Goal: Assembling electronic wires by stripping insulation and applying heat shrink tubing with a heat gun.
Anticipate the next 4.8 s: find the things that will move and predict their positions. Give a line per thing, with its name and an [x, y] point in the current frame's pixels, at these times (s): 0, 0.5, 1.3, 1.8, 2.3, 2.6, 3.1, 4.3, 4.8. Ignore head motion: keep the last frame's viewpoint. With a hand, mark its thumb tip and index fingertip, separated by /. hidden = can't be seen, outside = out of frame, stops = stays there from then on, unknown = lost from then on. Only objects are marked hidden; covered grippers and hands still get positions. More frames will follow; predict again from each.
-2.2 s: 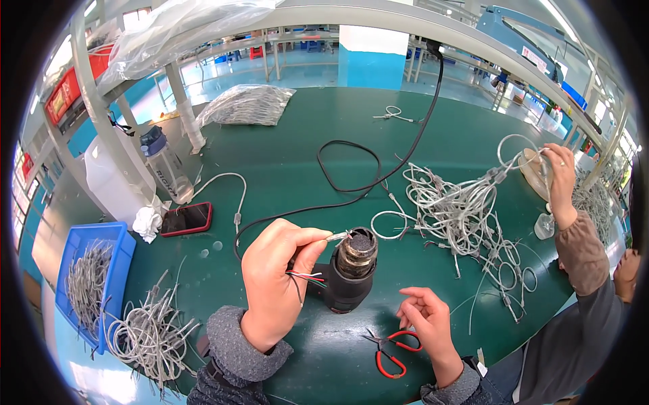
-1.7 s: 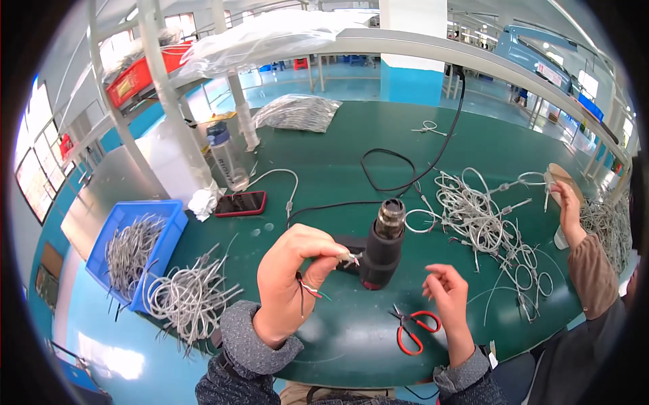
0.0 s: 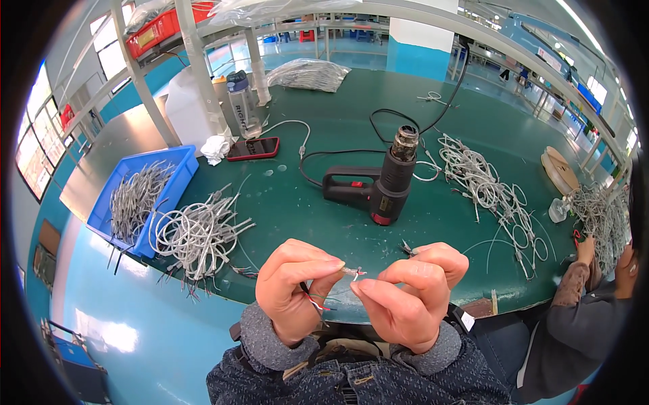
grey cable with stripped coloured wire ends: [340, 273] [321, 271] [264, 275] [172, 189] hidden hidden hidden hidden hidden
looped grey cable with inline connector: hidden hidden hidden hidden hidden hidden hidden [480, 138] [390, 274]
left hand: [348, 270]/[334, 263] [334, 264]/[326, 257] [260, 264]/[267, 261] [174, 203]/[175, 188] [209, 233]/[207, 196] [312, 280]/[319, 251] [346, 271]/[353, 257] [342, 264]/[348, 254] [351, 268]/[361, 255]
right hand: [353, 285]/[362, 287] [422, 249]/[429, 241] [442, 244]/[442, 232] [441, 245]/[441, 233] [435, 245]/[433, 233] [427, 250]/[427, 239] [456, 185]/[457, 179] [485, 146]/[488, 146] [400, 275]/[391, 292]

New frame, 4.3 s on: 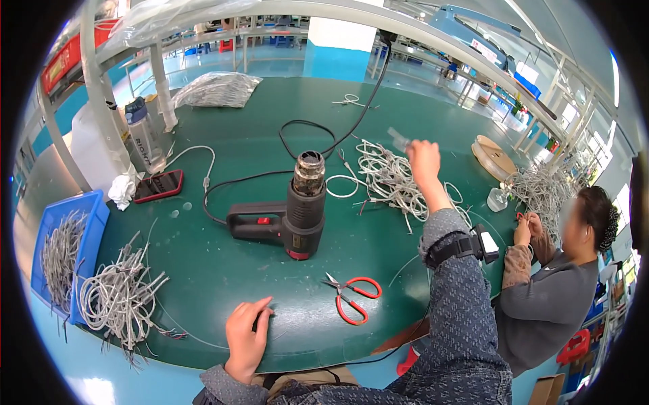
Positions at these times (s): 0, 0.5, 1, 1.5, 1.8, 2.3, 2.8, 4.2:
looped grey cable with inline connector: [404, 143] [316, 326] [288, 359] [279, 375] [295, 381] [297, 382] [303, 380] [317, 382]
left hand: [266, 312]/[268, 301] [273, 324]/[280, 307] [260, 336]/[272, 325] [275, 353]/[278, 347] [280, 356]/[280, 343] [274, 354]/[265, 339] [270, 352]/[260, 344] [276, 358]/[266, 355]
right hand: [409, 151]/[412, 150] [327, 327]/[322, 343] [294, 368]/[289, 374] [291, 354]/[281, 341] [285, 361]/[276, 358] [285, 361]/[275, 359] [285, 356]/[279, 355] [284, 360]/[292, 362]

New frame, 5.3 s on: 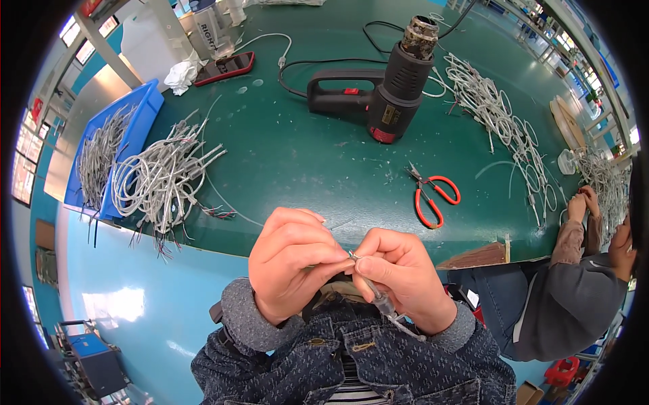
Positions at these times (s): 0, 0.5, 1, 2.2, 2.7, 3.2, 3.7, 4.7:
looped grey cable with inline connector: [383, 303] [386, 305] [384, 302] [373, 294] [384, 290] [367, 282] [358, 293] [354, 280]
left hand: [354, 263]/[342, 253] [359, 265]/[343, 253] [357, 262]/[338, 259] [360, 251]/[353, 237] [348, 243]/[346, 225] [342, 241]/[343, 233] [340, 238]/[336, 237] [337, 241]/[340, 231]
right hand: [357, 258]/[351, 268] [359, 260]/[355, 271] [356, 260]/[351, 267] [377, 245]/[364, 275] [365, 243]/[358, 258] [362, 248]/[360, 252] [351, 253]/[347, 258] [351, 240]/[339, 250]

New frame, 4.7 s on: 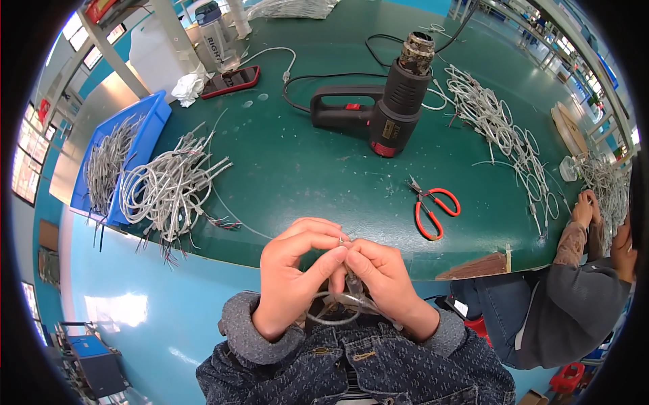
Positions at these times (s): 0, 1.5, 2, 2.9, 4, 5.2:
looped grey cable with inline connector: [353, 290] [325, 285] [315, 264] [319, 237] [302, 242] [307, 236]
red-handled scissors: [431, 206] [431, 206] [431, 206] [431, 204] [358, 256] [358, 254]
long thin clear heat shrink tubing: [229, 211] [229, 211] [229, 211] [242, 222] [233, 215] [237, 222]
left hand: [337, 252]/[340, 243] [335, 257]/[336, 255] [321, 243]/[322, 248] [341, 233]/[340, 229] [331, 232]/[332, 229] [332, 228]/[332, 229]
right hand: [351, 252]/[339, 261] [356, 248]/[360, 243] [360, 237]/[361, 229] [437, 222]/[433, 195] [347, 267]/[354, 241] [345, 260]/[352, 242]

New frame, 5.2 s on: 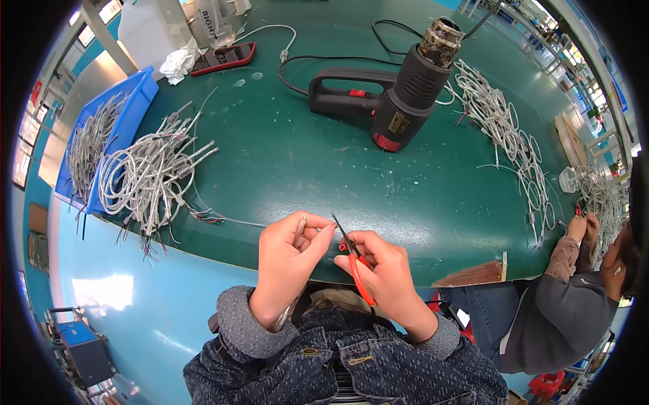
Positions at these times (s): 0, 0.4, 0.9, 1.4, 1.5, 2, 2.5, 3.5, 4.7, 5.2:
looped grey cable with inline connector: [299, 235] [305, 232] [285, 235] [288, 279] [290, 275] [322, 252] [326, 251] hidden [331, 254] [332, 255]
red-handled scissors: [355, 259] [360, 247] [431, 201] stops
left hand: [327, 228]/[327, 228] [325, 226]/[325, 221] [305, 234]/[316, 219] [293, 253]/[319, 238] [296, 256]/[321, 241] [322, 255]/[345, 245] [323, 258]/[345, 250] unknown
right hand: [339, 262]/[348, 243] [359, 244]/[367, 223] [391, 224]/[390, 214] [358, 238]/[358, 233] [371, 231]/[373, 227] [367, 229]/[359, 221] [360, 228]/[354, 229] [360, 229]/[354, 230] [355, 241]/[353, 234] [357, 245]/[353, 241]

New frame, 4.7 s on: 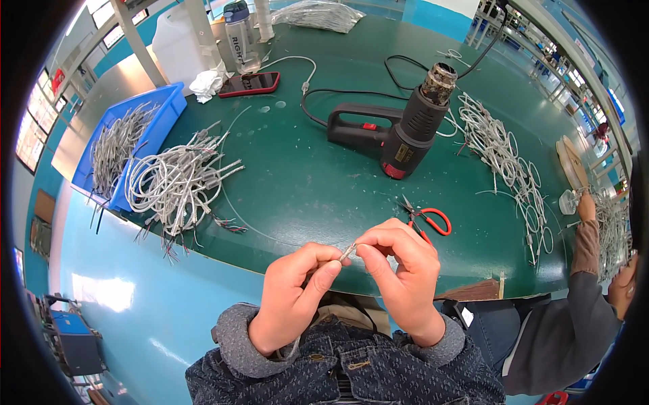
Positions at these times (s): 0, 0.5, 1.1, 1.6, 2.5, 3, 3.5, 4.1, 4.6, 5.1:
looped grey cable with inline connector: [342, 259] [342, 261] [336, 226] [379, 101] [387, 179] [360, 208] [343, 234] [296, 236] [307, 249] [309, 250]
red-handled scissors: [423, 220] [423, 220] [423, 220] [423, 220] [423, 220] [423, 220] [423, 220] [415, 234] [371, 265] [369, 268]
left hand: [337, 263]/[338, 263] [338, 266]/[343, 269] [327, 233]/[338, 238] [371, 107]/[378, 116] [378, 184]/[386, 186] [374, 212]/[375, 195] [355, 230]/[359, 221] [331, 232]/[330, 234] [338, 242]/[334, 240] [338, 241]/[334, 237]
right hand: [362, 248]/[361, 241] [364, 251]/[361, 247] [394, 228]/[387, 223] [457, 183]/[452, 178] [412, 173]/[408, 160] [392, 208]/[391, 209] [373, 221]/[364, 224] [432, 242]/[424, 215] [374, 267]/[365, 236] [370, 270]/[358, 236]

